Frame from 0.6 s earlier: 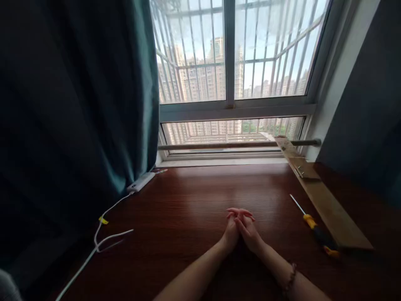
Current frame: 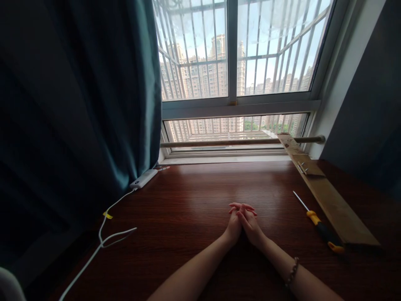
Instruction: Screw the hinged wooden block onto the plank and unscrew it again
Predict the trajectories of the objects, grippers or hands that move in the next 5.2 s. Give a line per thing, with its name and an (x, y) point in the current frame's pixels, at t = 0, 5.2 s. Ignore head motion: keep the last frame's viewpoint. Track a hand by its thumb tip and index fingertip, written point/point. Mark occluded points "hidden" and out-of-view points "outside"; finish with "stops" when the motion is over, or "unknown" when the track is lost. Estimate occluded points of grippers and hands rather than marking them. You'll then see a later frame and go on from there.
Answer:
left hand: (243, 205)/(253, 211) (242, 224)/(242, 227)

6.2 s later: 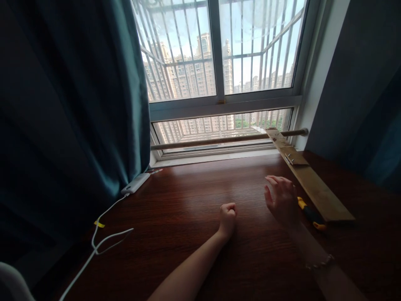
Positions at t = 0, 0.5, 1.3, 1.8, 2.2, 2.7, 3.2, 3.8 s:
yellow and black screwdriver: (307, 210) (304, 207) (290, 206) (288, 204) (288, 204) (288, 205) (288, 204) (302, 216)
right hand: (268, 190)/(268, 181) (291, 200)/(293, 198) (292, 203)/(288, 198) (287, 201)/(287, 192) (285, 200)/(286, 192) (285, 199)/(287, 192) (281, 197)/(286, 191) (338, 190)/(338, 193)

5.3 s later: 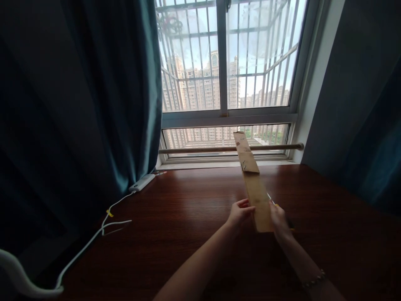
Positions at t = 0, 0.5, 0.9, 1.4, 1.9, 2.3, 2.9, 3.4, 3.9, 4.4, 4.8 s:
long wooden plank: (253, 182) (228, 195) stops
small hinged wooden block: (250, 166) (225, 178) stops
left hand: (258, 209)/(253, 201) (225, 219)/(226, 211) (223, 220)/(224, 215) (221, 222)/(222, 217) stops
right hand: (268, 199)/(264, 207) (239, 209)/(236, 217) (237, 213)/(235, 218) (236, 215)/(236, 220) (241, 214)/(239, 226) (241, 215)/(240, 227) (244, 229)/(241, 226) (244, 230)/(241, 223) (244, 229)/(242, 223) (243, 221)/(243, 223) (265, 198)/(267, 197)

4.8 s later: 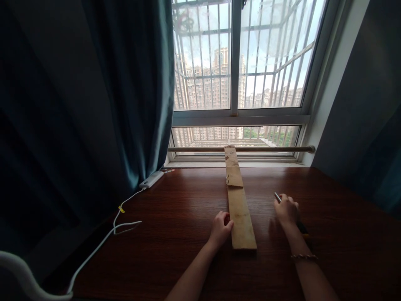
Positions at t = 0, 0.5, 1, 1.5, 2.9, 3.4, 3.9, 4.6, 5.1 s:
yellow and black screwdriver: (291, 214) (290, 215) (269, 199) (266, 198) hidden hidden (283, 153) (247, 163) (242, 166)
small hinged wooden block: (235, 181) (235, 181) (238, 180) (239, 181) (225, 177) (222, 180) stops
left hand: (231, 221)/(232, 219) (236, 218)/(234, 206) (240, 219)/(236, 205) (238, 216)/(234, 205) (220, 180)/(227, 179) (225, 182)/(226, 183) stops
right hand: (277, 201)/(279, 200) (288, 213)/(291, 211) (270, 197)/(277, 196) (268, 198)/(266, 194) unknown

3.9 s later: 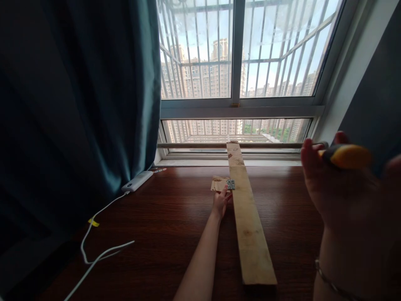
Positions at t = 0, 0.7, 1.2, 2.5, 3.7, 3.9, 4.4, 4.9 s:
yellow and black screwdriver: (338, 156) (258, 165) (250, 169) (249, 168) (246, 165) (248, 164) (245, 166) (243, 167)
left hand: (227, 185)/(227, 183) (228, 186)/(229, 185) (228, 186)/(228, 185) (228, 187)/(228, 184) (229, 187)/(229, 184) (229, 187)/(229, 185) stops
right hand: (398, 154)/(343, 143) (251, 161)/(251, 165) (244, 165)/(247, 175) (243, 165)/(251, 172) (243, 166)/(249, 160) (246, 165)/(254, 158) (243, 166)/(251, 158) (242, 167)/(248, 159)

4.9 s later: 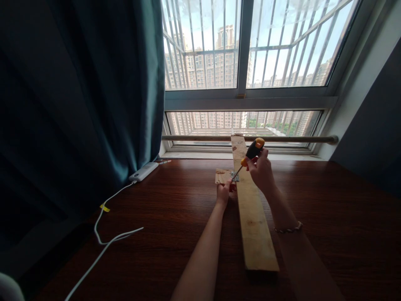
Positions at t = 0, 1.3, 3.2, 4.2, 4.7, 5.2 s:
right hand: (247, 158)/(254, 151) (247, 157)/(259, 145) (253, 154)/(263, 141) (247, 156)/(256, 145) (247, 156)/(259, 147) (249, 156)/(259, 147)

